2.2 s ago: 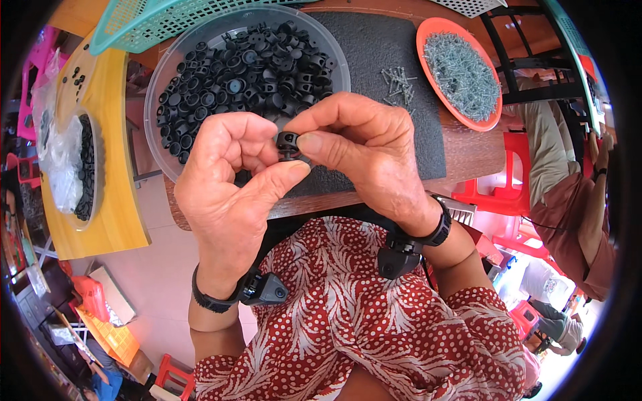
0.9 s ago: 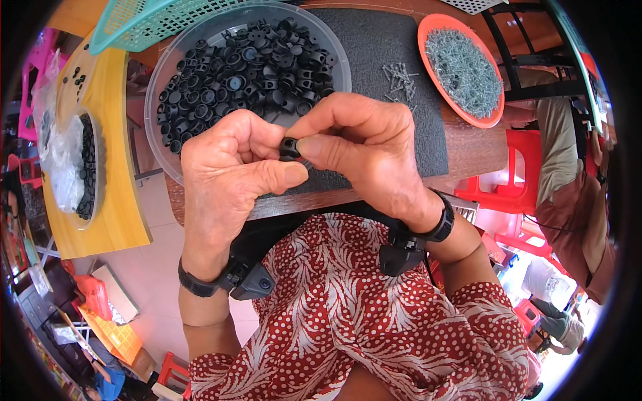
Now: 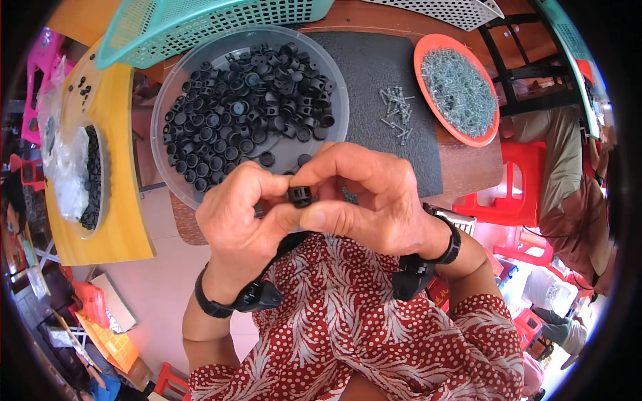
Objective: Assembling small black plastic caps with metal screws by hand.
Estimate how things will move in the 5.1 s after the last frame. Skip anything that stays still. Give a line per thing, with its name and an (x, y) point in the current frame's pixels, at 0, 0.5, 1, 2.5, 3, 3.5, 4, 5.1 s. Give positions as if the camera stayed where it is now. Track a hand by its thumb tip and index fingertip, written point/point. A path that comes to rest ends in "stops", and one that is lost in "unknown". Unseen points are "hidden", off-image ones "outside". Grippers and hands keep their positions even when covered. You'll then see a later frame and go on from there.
black plastic cap insert: hidden hidden hidden hidden hidden hidden (242, 138) (269, 168)
left hand: (319, 207)/(282, 191) (238, 171)/(228, 142) (229, 146)/(236, 119) (242, 154)/(260, 125) (213, 172)/(224, 157) (242, 140)/(250, 130) (236, 148)/(235, 133) (264, 178)/(259, 143)
right hand: (307, 210)/(308, 190) (442, 9)/(435, 5) outside (438, 84)/(435, 73) (443, 96)/(440, 87) (436, 109)/(432, 99) (421, 129)/(419, 120) (385, 123)/(388, 118)

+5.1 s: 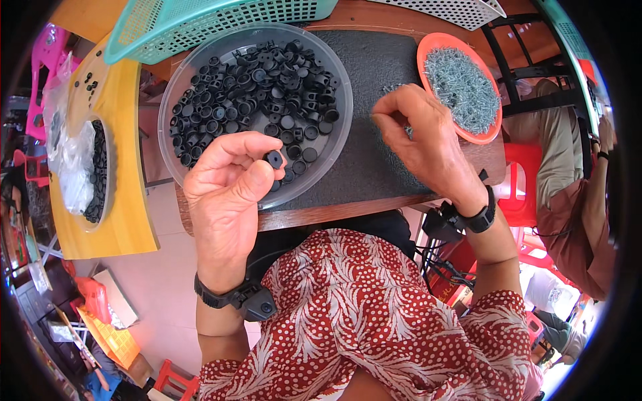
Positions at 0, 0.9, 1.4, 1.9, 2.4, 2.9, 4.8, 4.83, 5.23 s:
black plastic cap insert: (273, 159) (287, 160) (278, 154) (240, 143) (240, 147) (257, 153) (270, 153) stops
small metal screw: hidden (294, 162) (270, 150) (247, 140) (248, 142) (267, 150) hidden hidden hidden
left hand: (267, 168)/(264, 136) (285, 167)/(276, 142) (281, 162)/(270, 140) (232, 149)/(229, 132) (231, 154)/(227, 137) (257, 160)/(249, 142) (277, 159)/(260, 147) stops
right hand: (386, 120)/(388, 114) (300, 146)/(299, 143) (289, 139)/(292, 135) (296, 130)/(299, 116) (301, 156)/(296, 150) (290, 148)/(296, 128) (295, 156)/(284, 128) stops

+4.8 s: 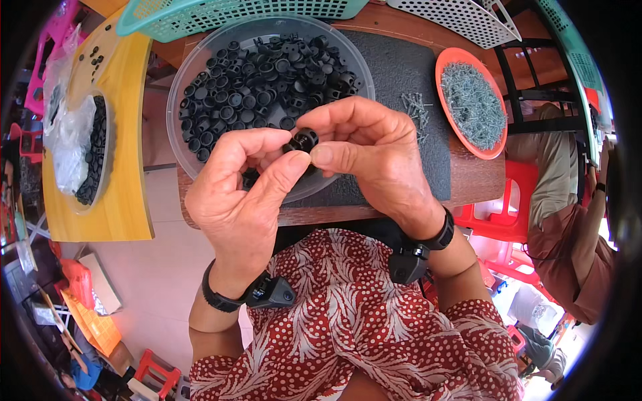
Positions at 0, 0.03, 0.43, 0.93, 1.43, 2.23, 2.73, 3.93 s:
black plastic cap: (306, 139) (306, 139) (304, 141) (305, 146) (302, 149) (307, 155) (303, 152) hidden
left hand: (298, 154)/(282, 139) (298, 154)/(282, 139) (300, 154)/(280, 139) (307, 162)/(293, 133) (307, 167)/(293, 136) (321, 175)/(291, 149) (319, 165)/(287, 148) (269, 186)/(283, 165)
right hand: (315, 153)/(306, 122) (316, 153)/(307, 123) (317, 151)/(305, 123) (318, 144)/(310, 130) (315, 143)/(310, 131) (322, 145)/(317, 142) (317, 146)/(313, 142) outside

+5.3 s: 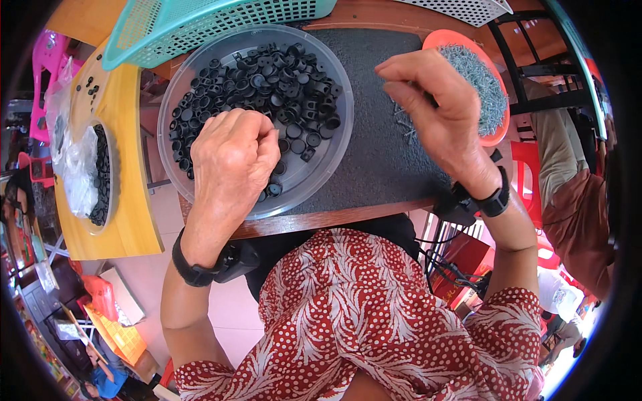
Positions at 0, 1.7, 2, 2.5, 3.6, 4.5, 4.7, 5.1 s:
black plastic cap: hidden hidden hidden (300, 142) (293, 160) (305, 157) (298, 153) (304, 149)
left hand: (270, 141)/(265, 135) (283, 155)/(279, 157) (282, 152)/(282, 153) (297, 149)/(292, 134) (281, 166)/(297, 140) (294, 165)/(298, 137) (290, 160)/(295, 138) (266, 148)/(284, 133)
right hand: (395, 85)/(394, 74) (338, 137)/(332, 126) (332, 141)/(325, 130) (311, 157)/(310, 135) (374, 146)/(373, 130) (328, 153)/(325, 139) stops

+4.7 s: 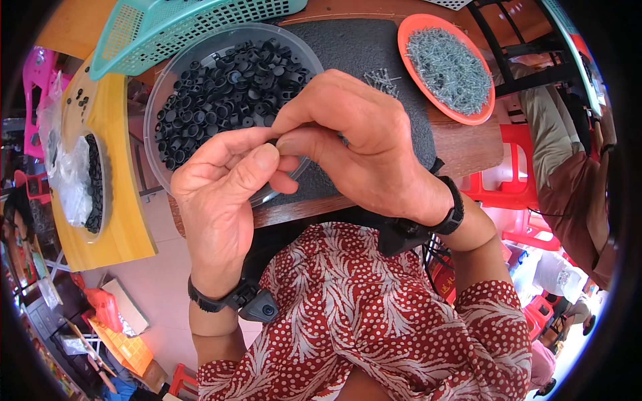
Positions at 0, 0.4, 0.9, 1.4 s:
black plastic cap insert: hidden (257, 140) (257, 150) (256, 158)
left hand: (264, 150)/(270, 129) (240, 140)/(259, 125) (258, 149)/(270, 128) (247, 160)/(255, 141)
right hand: (299, 137)/(291, 126) (300, 140)/(292, 125) (301, 137)/(294, 123) (339, 129)/(338, 116)

